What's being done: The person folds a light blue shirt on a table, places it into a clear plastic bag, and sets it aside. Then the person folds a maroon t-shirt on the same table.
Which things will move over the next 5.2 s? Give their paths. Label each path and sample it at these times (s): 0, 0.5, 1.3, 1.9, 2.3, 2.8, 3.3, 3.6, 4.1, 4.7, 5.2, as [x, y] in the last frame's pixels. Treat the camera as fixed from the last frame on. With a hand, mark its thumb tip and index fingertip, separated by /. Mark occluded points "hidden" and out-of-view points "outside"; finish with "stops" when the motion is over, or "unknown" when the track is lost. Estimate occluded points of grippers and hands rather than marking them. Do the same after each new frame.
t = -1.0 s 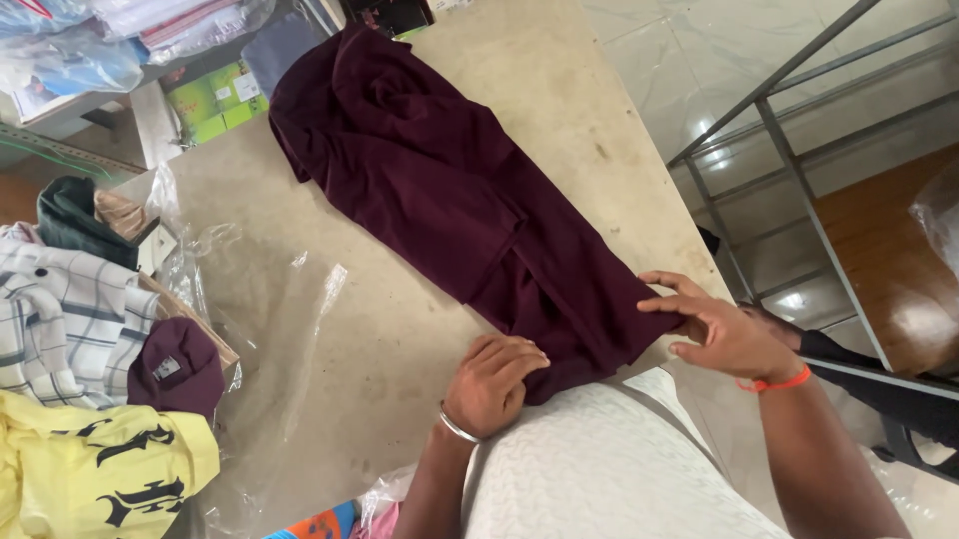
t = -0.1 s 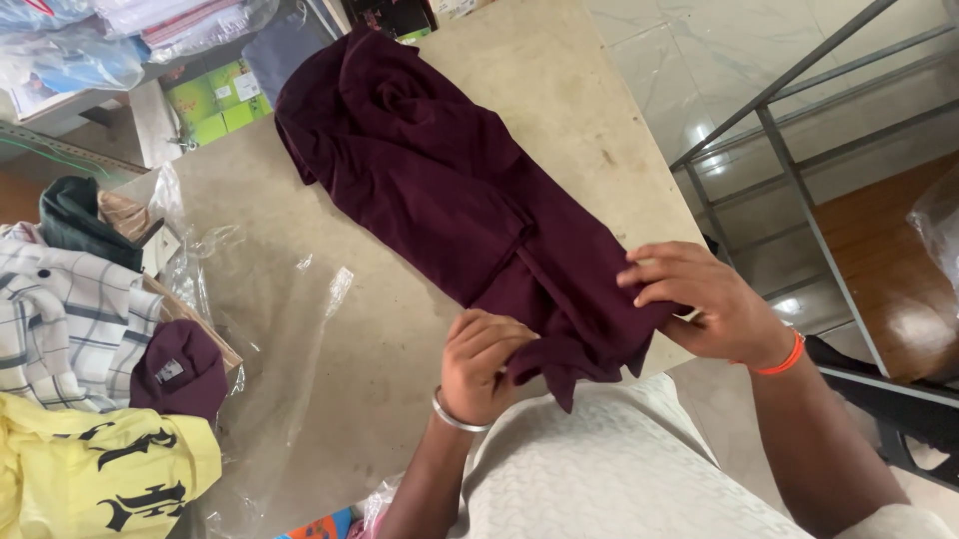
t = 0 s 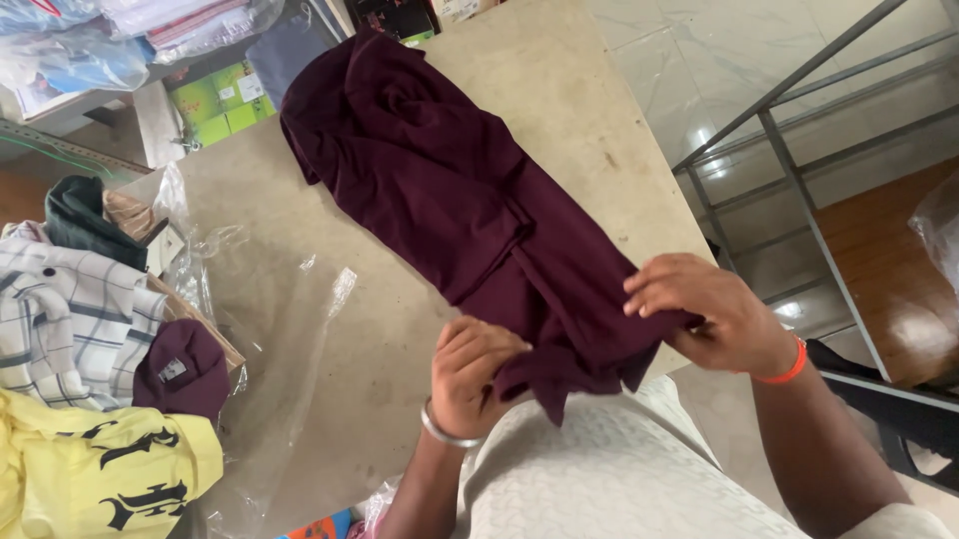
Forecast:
maroon shirt: [472, 226] [482, 307] [453, 262] [437, 243] [441, 249] [454, 265] [451, 263] [459, 275] [463, 277] [486, 321] [487, 288]
left hand: [530, 368]/[520, 351] [479, 477]/[480, 458] [406, 308]/[367, 293] [452, 263]/[421, 227] [455, 265]/[422, 227] [456, 294]/[412, 247] [507, 401]/[469, 350] [488, 430]/[464, 378] [447, 426]/[459, 401] [441, 469]/[438, 435] [407, 315]/[406, 299]
right hand: [657, 322]/[646, 313] [674, 424]/[646, 421] [501, 241]/[501, 188] [455, 252]/[446, 213] [457, 254]/[446, 214] [475, 275]/[471, 211] [550, 396]/[518, 343] [567, 396]/[539, 353] [592, 381]/[560, 364] [627, 407]/[595, 395] [544, 259]/[535, 248]

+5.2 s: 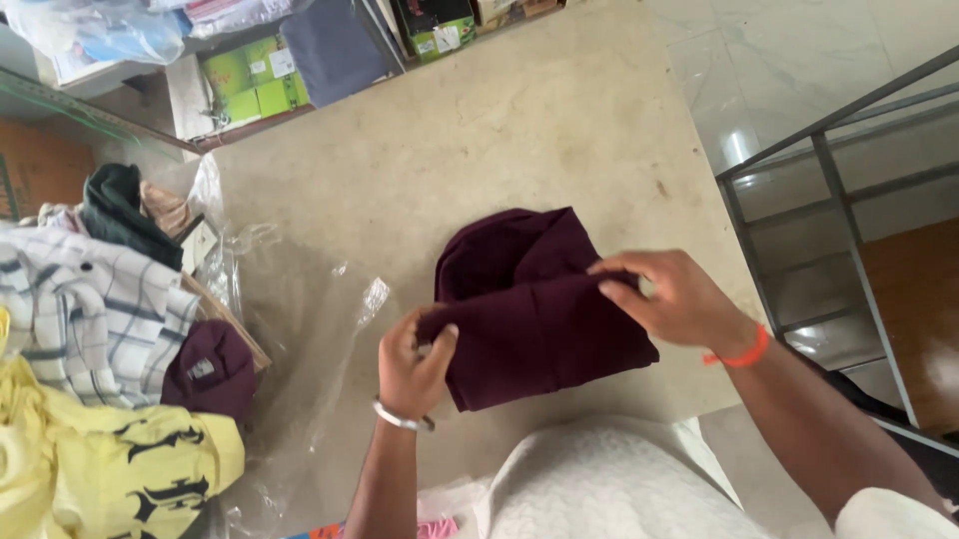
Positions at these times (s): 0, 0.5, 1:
maroon shirt: [539, 311] [525, 278] [500, 242]
left hand: [451, 329]/[451, 311] [442, 274]/[435, 263] [509, 260]/[481, 230]
right hand: [605, 291]/[595, 275] [557, 214]/[553, 204] [510, 259]/[510, 223]

